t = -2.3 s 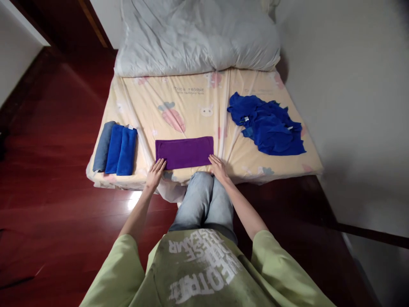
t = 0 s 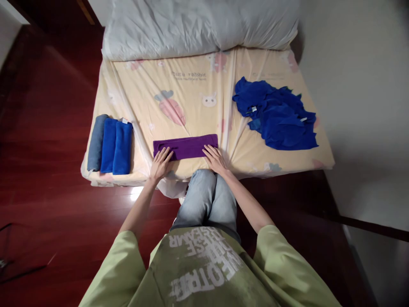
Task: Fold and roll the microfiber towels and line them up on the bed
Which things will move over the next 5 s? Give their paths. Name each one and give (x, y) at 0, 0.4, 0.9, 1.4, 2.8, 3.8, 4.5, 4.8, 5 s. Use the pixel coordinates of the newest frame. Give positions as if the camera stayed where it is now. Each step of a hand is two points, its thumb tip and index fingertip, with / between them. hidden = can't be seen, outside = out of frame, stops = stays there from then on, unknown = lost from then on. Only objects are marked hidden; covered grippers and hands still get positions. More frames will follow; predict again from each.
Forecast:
purple microfiber towel: (185, 148) (186, 148) (186, 147) (185, 143) (185, 138) (182, 140) (147, 152) (135, 150) (135, 148)
left hand: (171, 162)/(174, 152) (170, 162)/(170, 151) (163, 162)/(169, 151) (159, 150)/(158, 144) (172, 148)/(173, 137) (164, 146)/(168, 139) (140, 123)/(145, 124) (138, 123)/(144, 125) (136, 122)/(142, 122)
right hand: (207, 157)/(202, 149) (213, 157)/(204, 149) (212, 156)/(205, 148) (211, 144)/(210, 140) (203, 145)/(200, 134) (211, 143)/(204, 133) (154, 180)/(148, 180) (129, 180)/(130, 180) (130, 178)/(132, 179)

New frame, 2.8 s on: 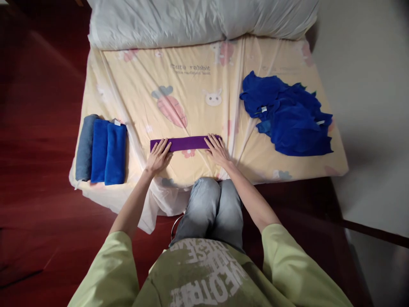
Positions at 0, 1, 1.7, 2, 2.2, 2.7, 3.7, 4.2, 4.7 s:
purple microfiber towel: (186, 143) (182, 146) (142, 160) (128, 157) (129, 153) (128, 157) (131, 141) (128, 147) (126, 152)
left hand: (172, 155)/(172, 142) (163, 151)/(167, 143) (134, 126)/(140, 126) (132, 125)/(139, 127) (129, 123)/(137, 124) (130, 128)/(137, 128) (145, 154)/(145, 136) unknown
right hand: (206, 150)/(203, 137) (215, 147)/(208, 136) (151, 192)/(144, 193) (123, 191)/(125, 191) (124, 189)/(126, 188) (122, 191)/(123, 192) unknown

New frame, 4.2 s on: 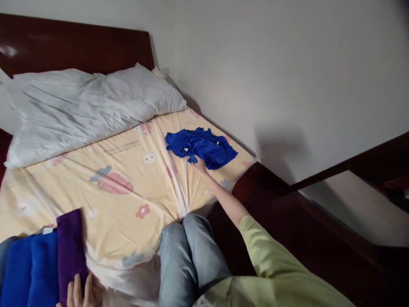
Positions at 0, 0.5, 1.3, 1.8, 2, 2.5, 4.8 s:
purple microfiber towel: (70, 250) (68, 259) (72, 246) stops
blue microfiber towel: hidden (210, 151) outside outside outside hidden outside

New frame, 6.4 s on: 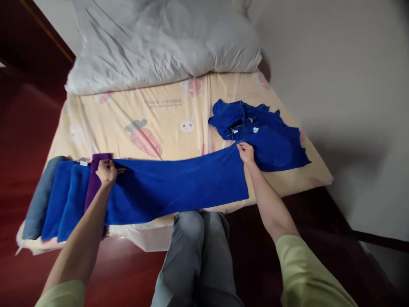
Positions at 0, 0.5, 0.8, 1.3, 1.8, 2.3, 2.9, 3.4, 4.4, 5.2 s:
blue microfiber towel: (179, 185) (182, 173) (182, 174) (184, 175) (179, 174) stops
left hand: (111, 162)/(109, 162) (119, 163)/(113, 156) (126, 180)/(123, 171) (125, 183)/(120, 172) (130, 162)/(123, 154) (133, 164)/(129, 154) (136, 164)/(133, 152) (150, 166)/(146, 156) (172, 184)/(170, 171) (134, 200)/(129, 186)
right hand: (237, 143)/(237, 145) (237, 146)/(238, 142) (241, 157)/(241, 149) (244, 150)/(249, 144) unknown

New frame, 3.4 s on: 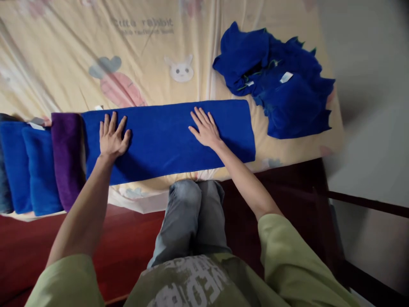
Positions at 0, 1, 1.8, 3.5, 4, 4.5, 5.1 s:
left hand: (132, 131)/(126, 118) (164, 154)/(160, 138) (118, 173)/(108, 157) (164, 157)/(177, 152) (170, 111)/(174, 108) (177, 109)/(177, 103) (169, 98)/(173, 94)
right hand: (193, 126)/(192, 111) (180, 151)/(181, 133) (237, 153)/(244, 139) unknown

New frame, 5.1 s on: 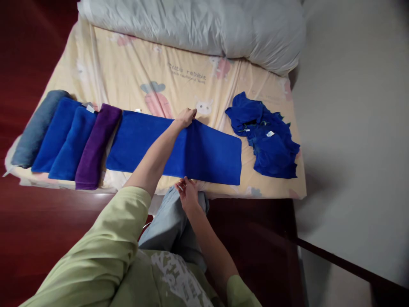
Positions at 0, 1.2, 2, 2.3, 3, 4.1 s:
blue microfiber towel: (180, 151) (185, 122) (188, 170) (184, 225) (180, 128) (172, 153)
right hand: (184, 178)/(185, 180) outside unknown

